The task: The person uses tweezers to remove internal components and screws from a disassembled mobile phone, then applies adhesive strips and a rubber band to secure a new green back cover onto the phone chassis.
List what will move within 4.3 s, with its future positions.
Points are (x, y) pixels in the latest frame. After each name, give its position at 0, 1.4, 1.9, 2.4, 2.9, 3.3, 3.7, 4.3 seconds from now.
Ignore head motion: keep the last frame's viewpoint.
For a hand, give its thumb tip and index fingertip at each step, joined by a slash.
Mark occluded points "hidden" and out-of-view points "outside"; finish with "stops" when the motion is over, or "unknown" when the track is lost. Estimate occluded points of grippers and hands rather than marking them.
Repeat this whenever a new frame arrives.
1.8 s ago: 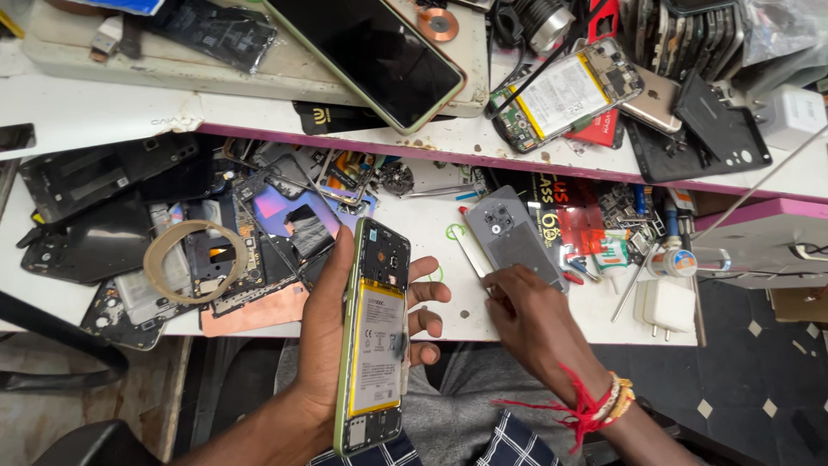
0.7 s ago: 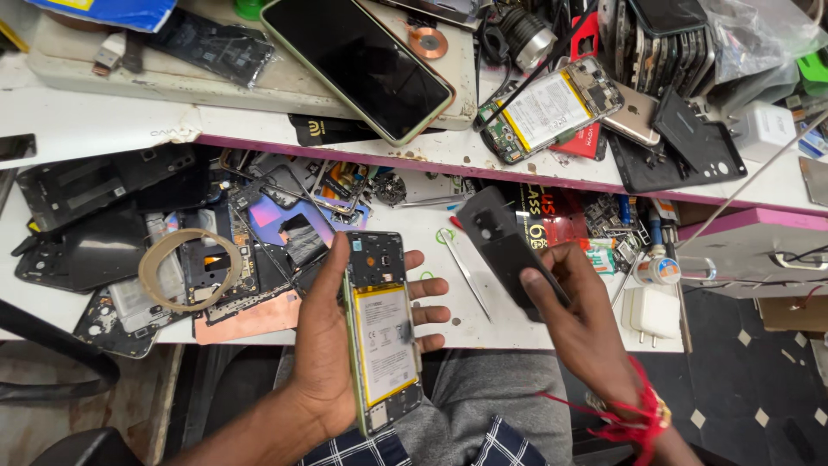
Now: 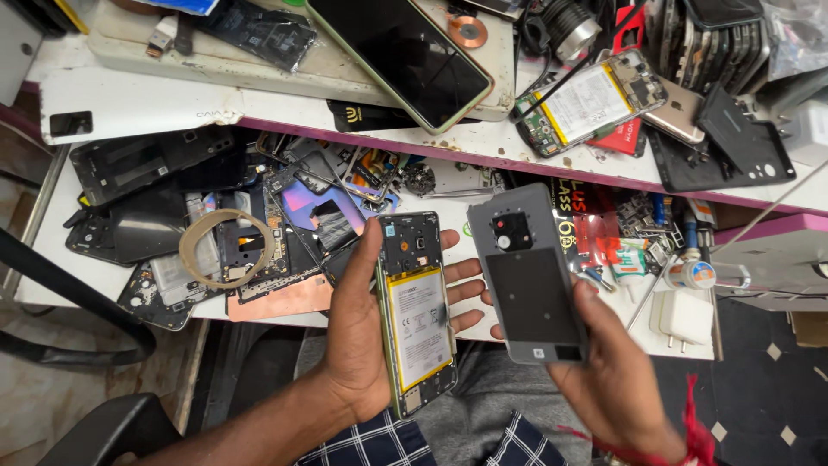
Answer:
phone chassis with cracked screen: (417, 313) (429, 342) (419, 341) (418, 336) (423, 354) (432, 370) (442, 388) (496, 336)
green phone back cover: (527, 274) (441, 339) (428, 340) (422, 336) (427, 354) (436, 370) (444, 391) (496, 336)
left hand: (358, 225)/(459, 240) (381, 252)/(474, 259) (378, 248)/(463, 269) (410, 254)/(468, 284) (401, 266)/(466, 303) (418, 287)/(474, 324) (473, 313)/(496, 377) (477, 333)/(481, 345)
right hand: (587, 291)/(533, 270) (401, 393)/(438, 302) (427, 374)/(428, 301) (419, 385)/(428, 295) (423, 367)/(439, 317) (444, 339)/(459, 326) (470, 351)/(473, 325) (536, 271)/(523, 282)

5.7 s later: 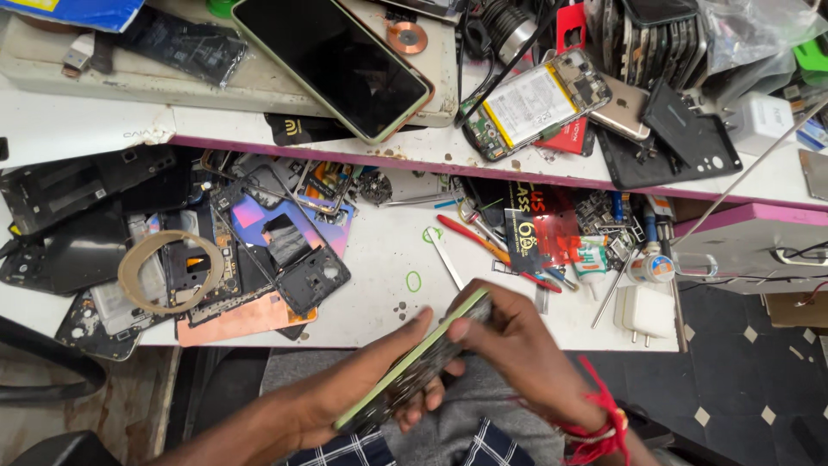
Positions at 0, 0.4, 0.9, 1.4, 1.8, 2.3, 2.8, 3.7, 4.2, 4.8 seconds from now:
phone chassis with cracked screen: (417, 365) (412, 379) (440, 420) (397, 311) (389, 314) (391, 305) (395, 299) (420, 325) (412, 325) (399, 279)
green phone back cover: (410, 360) (410, 377) (440, 417) (380, 292) (367, 293) hidden hidden (423, 325) (412, 322) hidden
green rubber band: (414, 281) (414, 281) (420, 287) (453, 285) (447, 295) (495, 286) (519, 282) (507, 307) (472, 315) (497, 249)
left hand: (424, 313)/(460, 378) (445, 405)/(442, 385) (447, 448)/(436, 375) (420, 314)/(431, 307) (411, 315)/(439, 296) (409, 304)/(446, 300) (420, 302)/(468, 301) (409, 341)/(447, 295) (411, 338)/(438, 299) (417, 277)/(407, 220)
right hand: (454, 327)/(447, 317) (485, 283)/(453, 309) (428, 289)/(424, 279) (460, 282)/(464, 267) (453, 290)/(460, 270) (523, 256)/(538, 294) (500, 274)/(490, 250) (469, 348)/(493, 248) (457, 361)/(451, 290) (600, 252)/(595, 308)

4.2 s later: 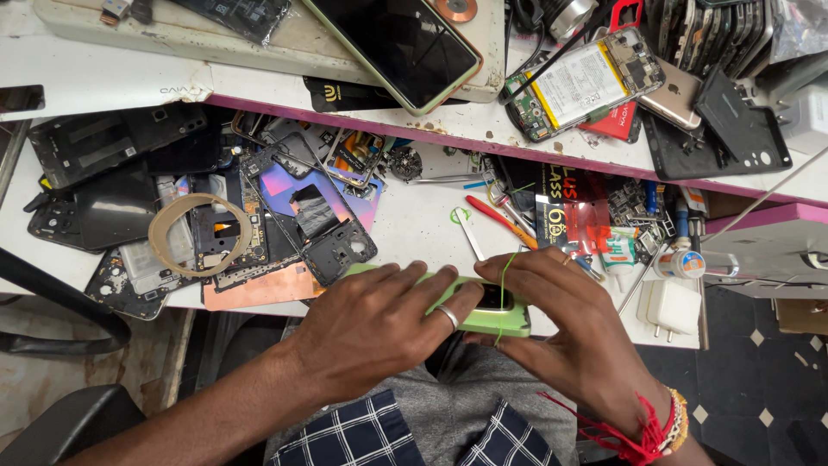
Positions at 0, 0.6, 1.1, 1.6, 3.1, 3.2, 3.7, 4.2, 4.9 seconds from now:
phone chassis with cracked screen: (437, 304) (426, 257) (473, 302) (534, 322) (520, 348) (529, 340) (544, 338) (513, 379) (503, 377)
green rubber band: (503, 298) (534, 232) (686, 254) (695, 281) (624, 281) (622, 279) (580, 285) (550, 333) (546, 345)
left hand: (435, 318)/(466, 280) (448, 255)/(437, 197) (495, 289)/(490, 234) (557, 327)/(501, 256) (531, 330)/(515, 278) (539, 328)/(515, 280) (555, 335)/(511, 253) (522, 387)/(550, 298) (533, 389)/(534, 305)
right hand: (483, 344)/(483, 271) (645, 241)/(634, 299) (824, 326)/outside outside/(827, 217) (686, 267)/(708, 233) (701, 254)/(684, 222) (646, 259)/(610, 233) (537, 348)/(521, 330) (565, 358)/(543, 298)

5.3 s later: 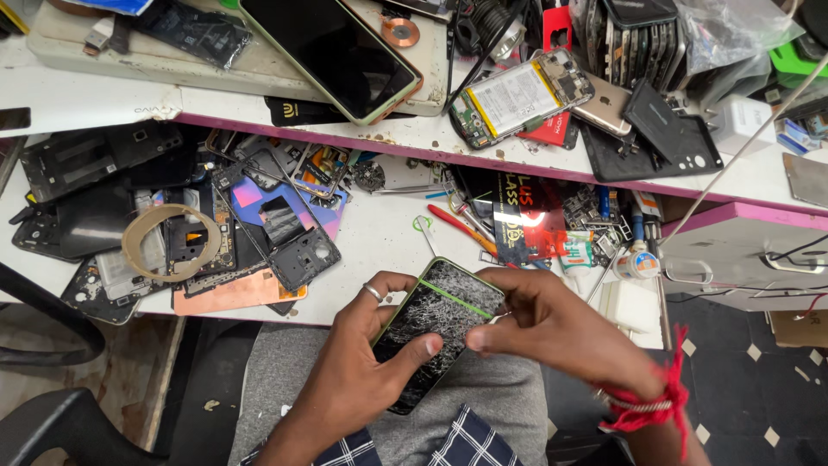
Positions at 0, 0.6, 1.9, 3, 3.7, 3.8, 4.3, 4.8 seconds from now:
phone chassis with cracked screen: (433, 334) (384, 320) (350, 319) (368, 336) (359, 328) stops
green phone back cover: hidden (384, 320) (350, 319) (368, 336) (359, 328) stops
green rubber band: (455, 299) (389, 379) (354, 373) (352, 405) (352, 389) (352, 389) (348, 390) (344, 392)
green rubber band: (422, 223) (422, 223) (422, 223) (422, 223) (422, 223) (422, 223) (421, 228) (429, 243)
yellow rubber band: hidden hidden hidden (470, 191) (435, 187) stops
silver metal tweezers: (432, 245) (432, 245) (432, 245) (432, 245) (456, 215) (456, 212) hidden hidden
left hand: (437, 337)/(423, 294) (318, 254)/(364, 264) (316, 251)/(330, 263) (352, 262)/(378, 280) (336, 251)/(355, 269) (336, 253)/(357, 268) (339, 254)/(361, 271) (351, 260)/(367, 279)
right hand: (464, 340)/(456, 290) (429, 377)/(411, 347) (464, 203)/(466, 196) (493, 207)/(483, 212) (465, 243)/(476, 243) (466, 235)/(479, 231) (432, 232)/(428, 220) (438, 240)/(434, 225)

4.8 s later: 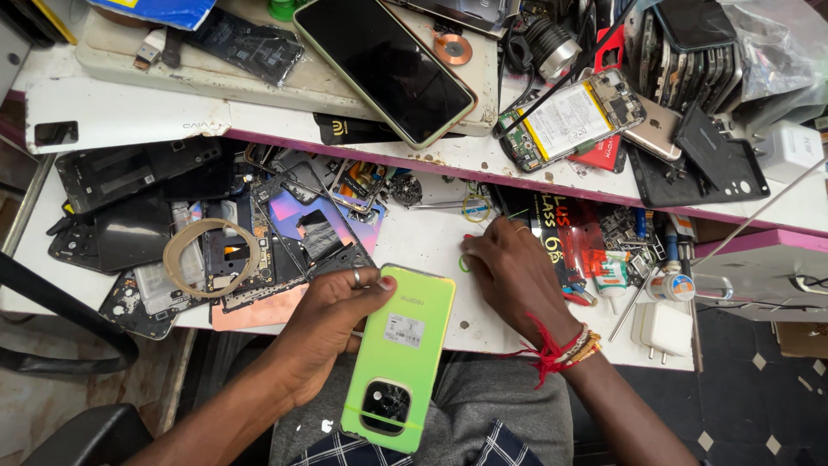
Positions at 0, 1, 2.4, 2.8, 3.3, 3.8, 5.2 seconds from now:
phone chassis with cracked screen: (399, 359) (411, 358) (411, 347) (392, 362) (413, 372) (409, 374) (393, 350)
green phone back cover: (399, 359) (411, 358) (411, 347) (392, 362) (413, 372) (409, 374) (393, 350)
green rubber band: (384, 418) (387, 419) (378, 396) (359, 412) (375, 422) (365, 423) (338, 395)
green rubber band: (464, 264) (488, 263) (456, 289) (466, 270) hidden hidden hidden
green rubber band: hidden hidden (442, 284) (421, 277) stops
left hand: (393, 283)/(405, 301) (405, 286)/(426, 295) (418, 303)/(439, 292) (406, 297)/(418, 305) (421, 307)/(441, 302) (422, 309)/(441, 316) (417, 299)/(431, 293)
right hand: (473, 261)/(469, 246) (483, 252)/(476, 256) (463, 289)/(447, 293) (471, 266)/(471, 260) (444, 290)/(448, 283) (450, 297)/(453, 290) (497, 267)/(479, 226)

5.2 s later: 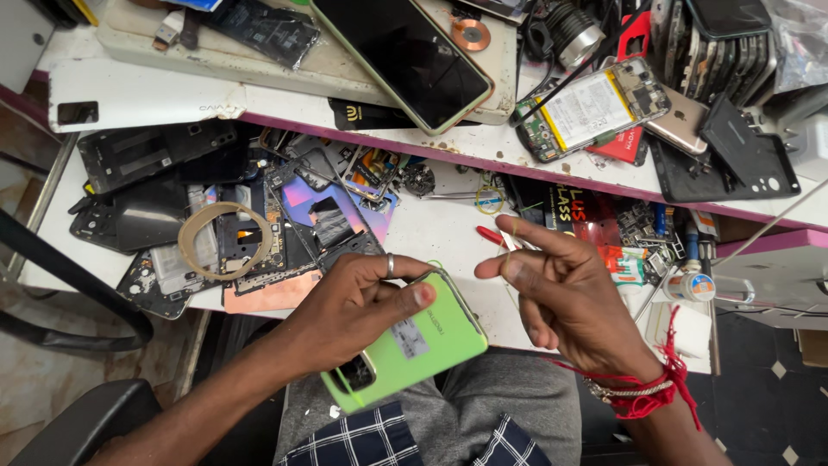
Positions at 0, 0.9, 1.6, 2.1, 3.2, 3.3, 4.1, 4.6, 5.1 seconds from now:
phone chassis with cracked screen: (404, 343) (428, 306) (410, 335) (430, 301) (366, 238) (368, 238) (403, 252) (449, 298) (449, 393)
green phone back cover: (404, 343) (428, 306) (417, 331) (430, 301) (366, 238) (368, 238) (403, 252) (449, 298) (449, 393)
green rubber band: (347, 386) hidden hidden (372, 358) (345, 288) (345, 288) (417, 319) (412, 356) hidden
green rubber band: hidden (522, 254) (443, 350) (481, 338) (571, 240) (586, 224) (590, 245) (520, 262) (467, 340)
left hand: (430, 293)/(444, 287) (425, 315)/(414, 310) (413, 345)/(441, 311) (424, 303)/(415, 277) (372, 213)/(381, 214) (373, 217)/(378, 216) (414, 245)/(388, 221) (457, 307)/(454, 269) (464, 423)/(466, 359)
right hand: (514, 264)/(497, 221) (497, 292)/(507, 215) (427, 369)/(438, 306) (465, 323)/(452, 335) (634, 239)/(612, 293) (670, 229)/(642, 264) (648, 226)/(589, 200) (497, 294)/(493, 230) (476, 335)/(448, 343)

